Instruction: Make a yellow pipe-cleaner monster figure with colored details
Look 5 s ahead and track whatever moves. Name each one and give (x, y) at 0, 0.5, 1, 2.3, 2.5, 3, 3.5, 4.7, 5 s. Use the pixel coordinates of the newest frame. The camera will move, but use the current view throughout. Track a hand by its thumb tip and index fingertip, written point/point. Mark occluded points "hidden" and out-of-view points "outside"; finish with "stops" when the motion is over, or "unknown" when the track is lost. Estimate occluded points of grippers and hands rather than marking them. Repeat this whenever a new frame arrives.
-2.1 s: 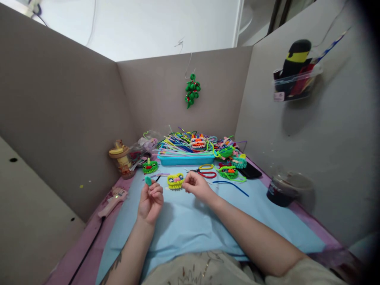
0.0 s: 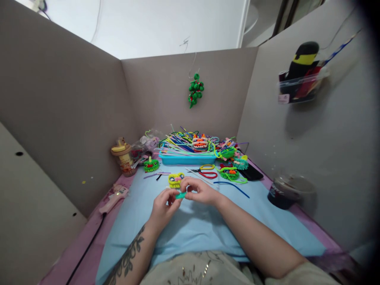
small teal pipe-cleaner coil: (181, 196) (181, 194) (165, 182) (164, 183) (177, 192) (201, 194) hidden (180, 181) (180, 182)
left hand: (180, 198)/(180, 197) (179, 198)/(179, 196) (165, 184)/(165, 186) (160, 183)/(157, 180) (171, 194)/(170, 189) (188, 188)/(192, 186) (174, 166)/(172, 164) (181, 183)/(179, 182) (181, 184)/(180, 181)
right hand: (184, 197)/(183, 194) (185, 197)/(184, 186) (184, 185)/(184, 186) (184, 187)/(182, 185) (200, 167)/(197, 168) (204, 162)/(203, 162) (203, 163)/(201, 162) (187, 183)/(182, 180) (188, 183)/(183, 182)

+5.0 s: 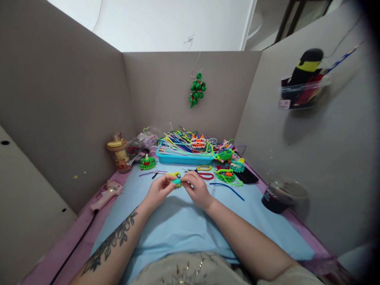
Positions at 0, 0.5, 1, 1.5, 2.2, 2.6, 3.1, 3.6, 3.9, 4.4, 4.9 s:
yellow pipe-cleaner monster head: (176, 180) (176, 180) (176, 180) (176, 180) (177, 185) (179, 186) (179, 187) (178, 188) (177, 188) (175, 186) (174, 186)
small teal pipe-cleaner coil: (176, 181) (179, 179) (184, 175) (180, 175) (179, 177) (180, 179) (180, 181) (179, 182) (179, 182) (176, 176) (174, 177)
left hand: (177, 184)/(176, 181) (178, 184)/(176, 178) (161, 177)/(161, 177) (165, 178)/(166, 179) (173, 180)/(173, 178) (175, 182)/(174, 180) (175, 183)/(177, 181) (176, 184)/(177, 182) (176, 183)/(176, 182) (172, 180)/(172, 176) (175, 183)/(172, 176)
right hand: (184, 183)/(180, 182) (185, 178)/(184, 180) (187, 174)/(188, 176) (183, 174)/(185, 173) (183, 176)/(186, 178) (183, 177)/(185, 178) (183, 178)/(185, 181) (181, 178)/(182, 181) (179, 179)/(180, 180) (180, 180)/(179, 173) (178, 177)/(174, 173)

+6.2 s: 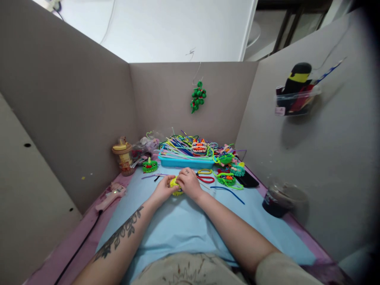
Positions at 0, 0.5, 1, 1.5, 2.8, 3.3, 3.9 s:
small teal pipe-cleaner coil: hidden (178, 181) hidden hidden (170, 179) stops
left hand: (181, 187)/(176, 179) (180, 186)/(175, 177) (181, 187)/(177, 178) (181, 187)/(178, 179) (169, 182)/(169, 176) (174, 184)/(173, 187) (173, 185)/(173, 186)
right hand: (177, 181)/(176, 182) (180, 178)/(177, 178) (180, 180)/(178, 181) (180, 182)/(177, 182) (184, 182)/(180, 175) (174, 186)/(173, 179) (174, 187)/(172, 181)

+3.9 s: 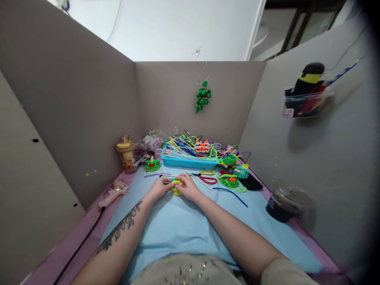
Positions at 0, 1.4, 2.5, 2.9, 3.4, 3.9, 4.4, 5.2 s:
left hand: (176, 184)/(175, 185) (176, 184)/(175, 188) (176, 184)/(175, 188) (177, 184)/(175, 188) (176, 185)/(176, 188) (179, 190)/(171, 168) (171, 182)/(166, 167) (184, 184)/(185, 183)
right hand: (176, 186)/(175, 180) (177, 186)/(176, 180) (176, 186)/(175, 181) (177, 185)/(176, 180) (187, 171)/(181, 173) (190, 201)/(183, 198) (192, 200)/(185, 196) (187, 185)/(180, 182)

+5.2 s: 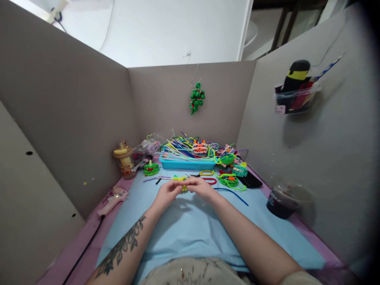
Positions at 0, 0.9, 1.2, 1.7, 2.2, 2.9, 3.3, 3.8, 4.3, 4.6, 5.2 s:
long teal pipe cleaner: hidden hidden hidden hidden hidden hidden hidden (190, 115) (148, 175) (151, 179) (147, 173)
left hand: (182, 187)/(184, 186) (162, 183)/(162, 179) (161, 183)/(161, 176) (160, 184)/(164, 181) (160, 185)/(165, 183) (160, 185)/(166, 184) (160, 186)/(166, 184) (168, 180)/(170, 176) (170, 180)/(172, 181) (169, 178)/(172, 178) (174, 182)/(174, 184)
right hand: (186, 188)/(179, 186) (201, 158)/(198, 158) (194, 159)/(194, 159) (192, 162)/(191, 161) (193, 165)/(194, 161) (195, 162)/(195, 162) (206, 154)/(205, 153) (210, 126)/(207, 126) (182, 184)/(178, 185) (188, 180)/(186, 184) (183, 190)/(179, 191)

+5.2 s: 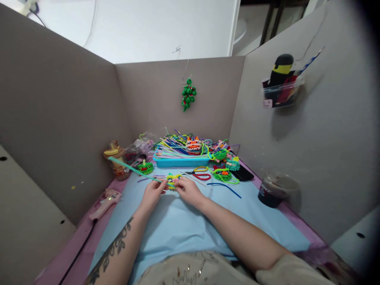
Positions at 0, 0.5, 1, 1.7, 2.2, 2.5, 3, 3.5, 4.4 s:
long teal pipe cleaner: (140, 173) (151, 161) (184, 160) (199, 168) (190, 162) (199, 168) (201, 169) (200, 175) (198, 178)
left hand: (168, 181)/(168, 183) (170, 185)/(170, 181) (173, 189)/(175, 183) (175, 192)/(178, 182) (172, 188)/(175, 187) (173, 189)/(177, 188) (173, 191)/(178, 187) (173, 190)/(176, 185) (174, 188)/(175, 190)
right hand: (177, 188)/(173, 189) (169, 199)/(167, 195) (172, 192)/(170, 194) (176, 187)/(175, 192) (175, 187)/(174, 191) (175, 186)/(174, 189) (173, 185)/(173, 188) (175, 182)/(174, 187) (178, 179)/(176, 183)

